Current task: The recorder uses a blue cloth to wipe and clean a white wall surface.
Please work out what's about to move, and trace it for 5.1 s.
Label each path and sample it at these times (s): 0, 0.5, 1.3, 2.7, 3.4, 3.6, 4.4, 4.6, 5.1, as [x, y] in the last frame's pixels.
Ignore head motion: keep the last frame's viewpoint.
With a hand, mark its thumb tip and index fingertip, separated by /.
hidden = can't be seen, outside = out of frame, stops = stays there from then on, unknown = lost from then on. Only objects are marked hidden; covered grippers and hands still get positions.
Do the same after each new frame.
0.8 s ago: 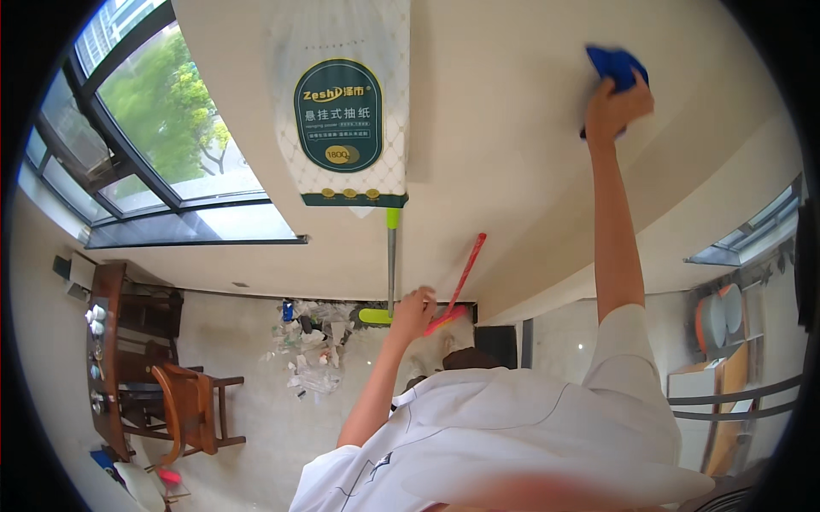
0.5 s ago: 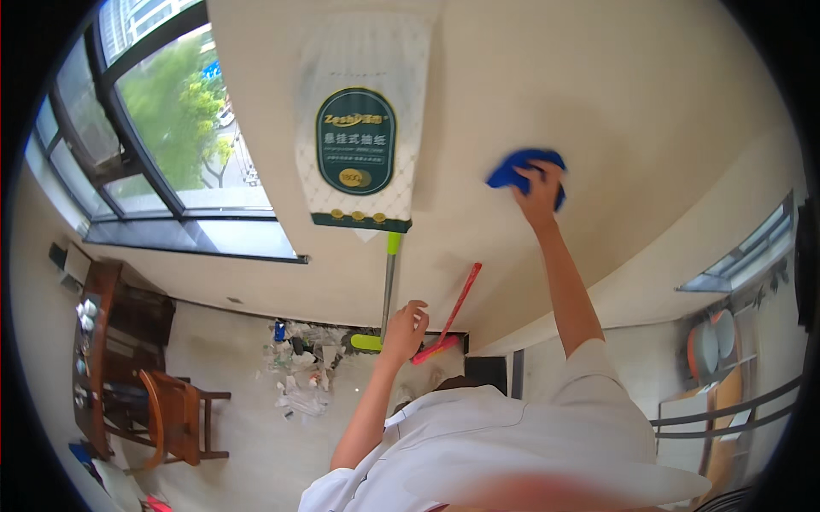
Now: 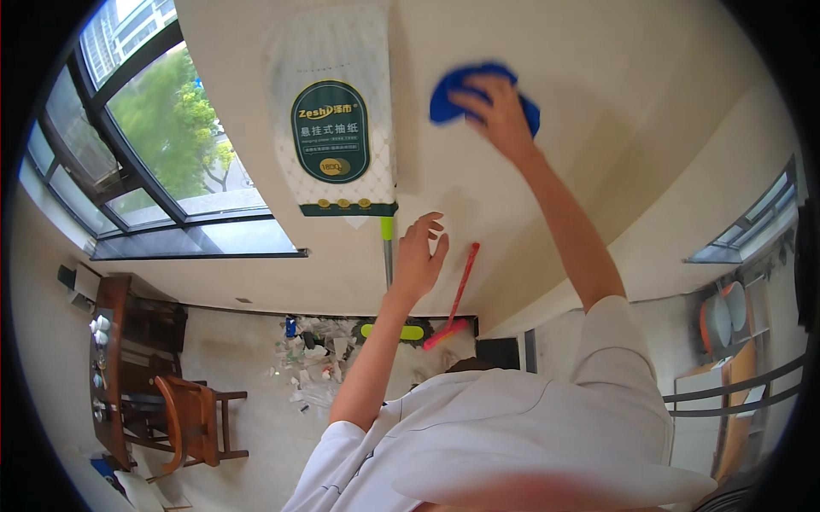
blue cloth: [480, 95] [573, 43] [492, 94] [435, 100] [449, 101] [556, 140] [567, 144] [536, 33] [552, 142]
left hand: [445, 244]/[440, 222] [448, 263]/[443, 242] [518, 165]/[496, 127] [456, 106]/[441, 86] [461, 107]/[441, 92] [559, 150]/[564, 135] [558, 159]/[574, 143] [521, 50]/[525, 28] [540, 159]/[549, 144]
right hand: [481, 112]/[470, 90] [557, 51]/[580, 41] [495, 91]/[506, 72] [597, 208]/[602, 196] [587, 219]/[588, 212] [583, 218]/[582, 212] [556, 260]/[542, 252] [561, 264]/[546, 256] [552, 260]/[537, 248]

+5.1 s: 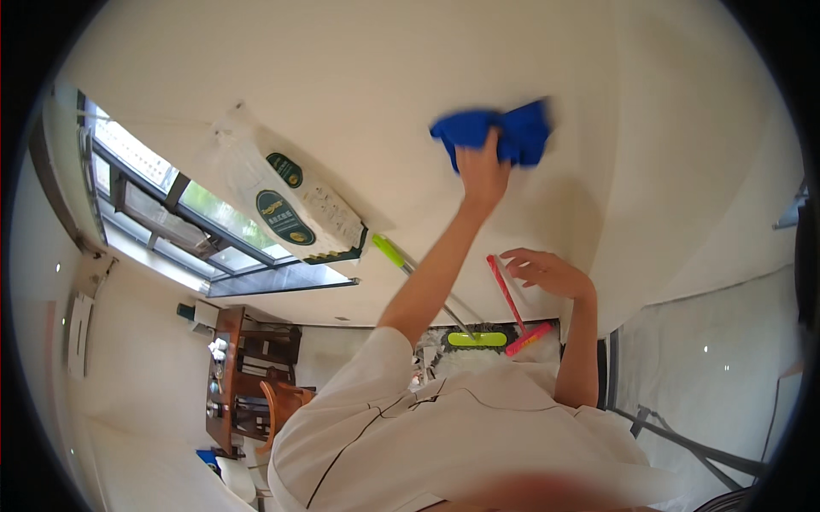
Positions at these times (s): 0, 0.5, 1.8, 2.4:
blue cloth: [493, 133] [470, 197] [418, 213] [402, 298]
left hand: [489, 157]/[487, 138] [476, 197]/[457, 189] [419, 219]/[397, 207] [405, 311]/[397, 289]
right hand: [515, 272]/[506, 260] [555, 265]/[541, 252] [564, 268]/[554, 242] [412, 314]/[399, 290]

